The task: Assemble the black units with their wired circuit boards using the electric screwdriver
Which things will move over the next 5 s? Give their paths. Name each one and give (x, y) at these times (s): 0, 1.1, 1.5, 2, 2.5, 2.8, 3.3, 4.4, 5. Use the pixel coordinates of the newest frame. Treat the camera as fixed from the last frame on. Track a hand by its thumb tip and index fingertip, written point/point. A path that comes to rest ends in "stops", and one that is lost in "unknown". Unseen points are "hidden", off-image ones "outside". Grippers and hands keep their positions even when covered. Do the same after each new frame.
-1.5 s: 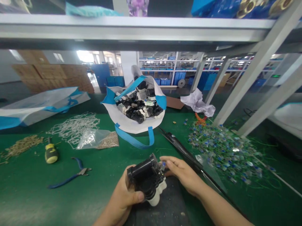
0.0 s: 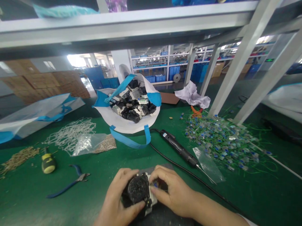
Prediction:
black plastic unit housing: (139, 190) (141, 197) (141, 198) (140, 197) (144, 203) (151, 207) (144, 203) (137, 194) (142, 197)
white cover with wired circuit board: (152, 196) (154, 199) (153, 200) (154, 199) (149, 184) (149, 186) (152, 191) (149, 196) (153, 194)
left hand: (143, 198)/(139, 173) (153, 206)/(145, 183) (152, 206)/(145, 182) (151, 204)/(145, 182) (150, 206)/(144, 187) (151, 209)/(149, 196) (152, 207)/(144, 186) (147, 195)/(140, 180) (152, 198)/(144, 182)
right hand: (154, 187)/(151, 185) (153, 199)/(154, 190) (153, 191)/(154, 191) (153, 190)/(155, 189) (156, 192)/(157, 196) (165, 199)/(161, 198) (155, 191)/(156, 192) (151, 192)/(148, 185) (155, 190)/(154, 187)

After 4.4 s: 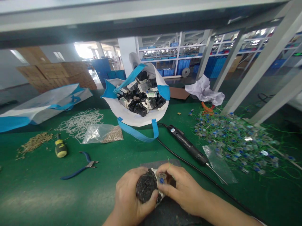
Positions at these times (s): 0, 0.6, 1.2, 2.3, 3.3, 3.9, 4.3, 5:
black plastic unit housing: (146, 186) (151, 190) (151, 189) (146, 187) (142, 180) (125, 164) (120, 162) (141, 177)
white cover with wired circuit board: (159, 190) (162, 188) (159, 178) (160, 186) (157, 181) (160, 172) (160, 169) (161, 178)
thin white rubber gasket: hidden hidden hidden hidden hidden (138, 173) (143, 158) (148, 174)
blue seal tag with green wire: (162, 180) (167, 179) (166, 177) (171, 164) hidden hidden hidden hidden
left hand: (157, 189)/(149, 173) (161, 193)/(154, 176) (165, 195)/(155, 175) (156, 190)/(149, 174) (144, 182)/(146, 166) (125, 162)/(129, 153) (124, 157)/(123, 153) (145, 169)/(147, 163)
right hand: (160, 187)/(157, 180) (165, 185)/(164, 181) (160, 178)/(160, 179) (165, 165)/(164, 166) (153, 197)/(151, 160) (168, 177)/(161, 151) (170, 167)/(162, 150) (159, 179)/(152, 170)

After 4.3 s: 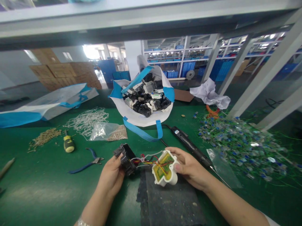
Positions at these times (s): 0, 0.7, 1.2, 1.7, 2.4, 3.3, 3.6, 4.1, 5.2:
black plastic unit housing: (126, 159) (146, 175) (144, 172) (138, 169) (135, 166) (140, 158) stops
white cover with wired circuit board: (165, 168) (166, 177) (161, 175) (160, 172) (157, 172) (158, 172) (158, 171) (156, 168) (155, 165)
thin white rubber gasket: (149, 158) (154, 172) (158, 187) (154, 180) hidden hidden (159, 189) (158, 179) (162, 156)
left hand: (129, 155)/(129, 152) (150, 168)/(152, 162) (147, 166)/(148, 160) (140, 158)/(142, 156) (134, 155)/(131, 149) (155, 184)/(150, 184) (156, 181)/(153, 187) (147, 172)/(147, 177) (146, 172)/(148, 166)
right hand: (175, 167)/(167, 150) (164, 179)/(157, 169) (163, 175)/(161, 180) (166, 176)/(168, 184) (166, 176)/(168, 182) (163, 187)/(167, 190) (166, 183)/(171, 192) (167, 172)/(170, 178) (168, 167)/(165, 168)

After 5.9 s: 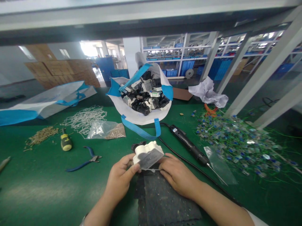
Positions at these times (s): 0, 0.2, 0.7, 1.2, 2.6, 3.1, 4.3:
black plastic unit housing: (139, 147) (139, 147) hidden hidden hidden (151, 156) (151, 156)
white cover with wired circuit board: (148, 156) (148, 155) (139, 153) hidden (138, 154) (145, 175) hidden
thin white rubber gasket: (154, 170) (150, 178) (156, 163) (159, 153) (161, 150) (161, 159) (164, 162)
left hand: (139, 163)/(140, 157) (140, 162)/(141, 157) (127, 154)/(126, 169) unknown
right hand: (162, 170)/(159, 173) (158, 179)/(155, 182) (164, 164)/(160, 167) (169, 158)/(165, 161) (169, 157)/(167, 159) (170, 157)/(168, 160) (164, 164)/(161, 158)

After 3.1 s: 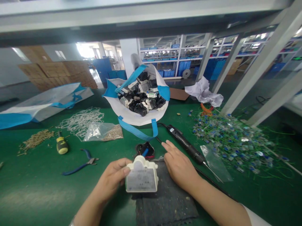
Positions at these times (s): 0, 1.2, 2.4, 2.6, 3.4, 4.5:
white cover with wired circuit board: (142, 176) hidden (146, 191) (144, 182) (171, 170) (165, 163)
thin white rubber gasket: (158, 159) (160, 162) (162, 165) (159, 159) (178, 146) (147, 185)
right hand: (167, 157)/(165, 160) (160, 163)/(158, 158) (160, 153)/(160, 157) (163, 151)/(163, 155) (183, 144)/(181, 147) (155, 192)/(153, 197)

